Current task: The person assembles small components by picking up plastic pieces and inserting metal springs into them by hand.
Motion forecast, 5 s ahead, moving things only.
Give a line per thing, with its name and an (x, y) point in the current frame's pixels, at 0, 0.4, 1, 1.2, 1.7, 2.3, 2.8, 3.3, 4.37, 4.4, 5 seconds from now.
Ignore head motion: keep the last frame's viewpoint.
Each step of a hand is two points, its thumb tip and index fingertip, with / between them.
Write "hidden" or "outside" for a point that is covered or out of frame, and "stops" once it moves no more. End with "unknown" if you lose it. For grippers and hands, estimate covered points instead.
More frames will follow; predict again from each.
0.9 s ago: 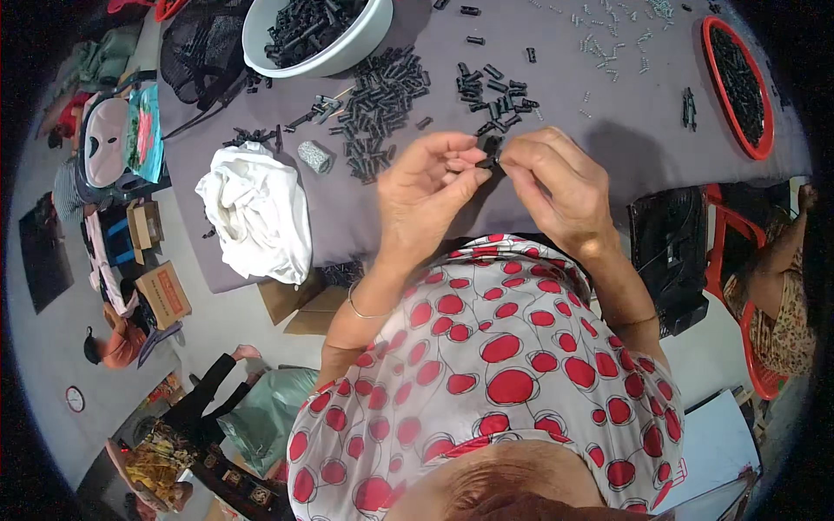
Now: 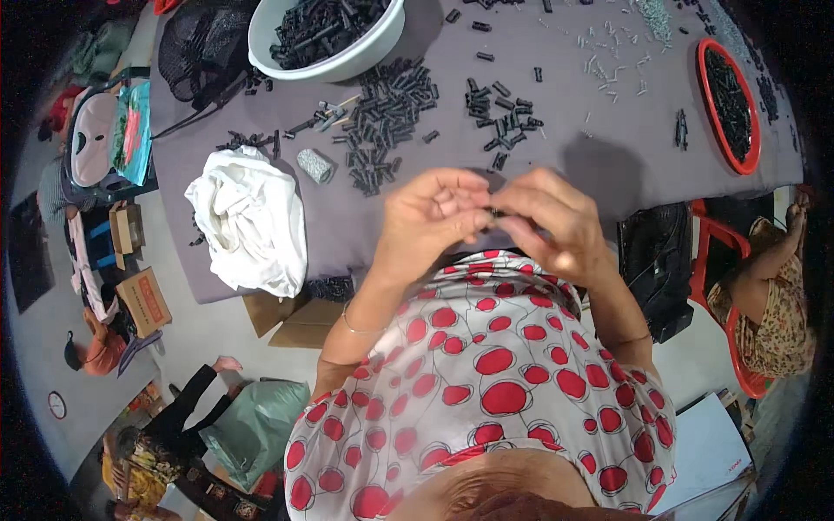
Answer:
small black plastic housing: (494, 212) (492, 225) (480, 196) (481, 194) (484, 187) (495, 192) (494, 190) (495, 192) (488, 194) (488, 193) (499, 182)
small black plastic insert: (517, 138) (517, 138) (518, 140) (517, 137) (511, 172) (503, 187) (504, 188) (503, 186) (492, 189) (491, 188) (502, 178)
left hand: (479, 218)/(478, 183) (480, 231)/(490, 219) (470, 201)/(477, 192) (472, 200)/(479, 190) (473, 192)/(478, 186) (484, 197)/(489, 192) (486, 199)/(488, 191) (484, 197)/(488, 191) (484, 200)/(484, 198) (483, 198)/(483, 196) (477, 186)/(497, 185)
right hand: (506, 223)/(494, 199) (501, 232)/(499, 213) (531, 153)/(527, 136) (529, 149)/(525, 135) (520, 182)/(518, 165) (515, 193)/(516, 179) (519, 195)/(520, 182) (515, 193)/(518, 180) (503, 198)/(505, 187) (503, 196)/(504, 186) (497, 199)/(507, 166)

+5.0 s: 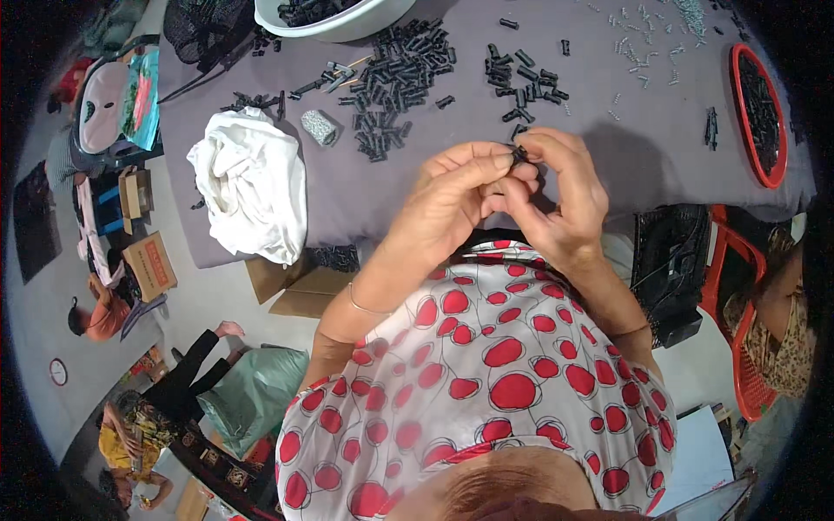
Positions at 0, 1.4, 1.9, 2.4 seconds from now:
left hand: (493, 157)/(515, 159) (513, 161)/(515, 160) (491, 143)/(498, 144) (513, 169)/(514, 168)
right hand: (514, 174)/(527, 138) (513, 182)/(524, 147) (514, 168)/(529, 142) (517, 180)/(530, 155)

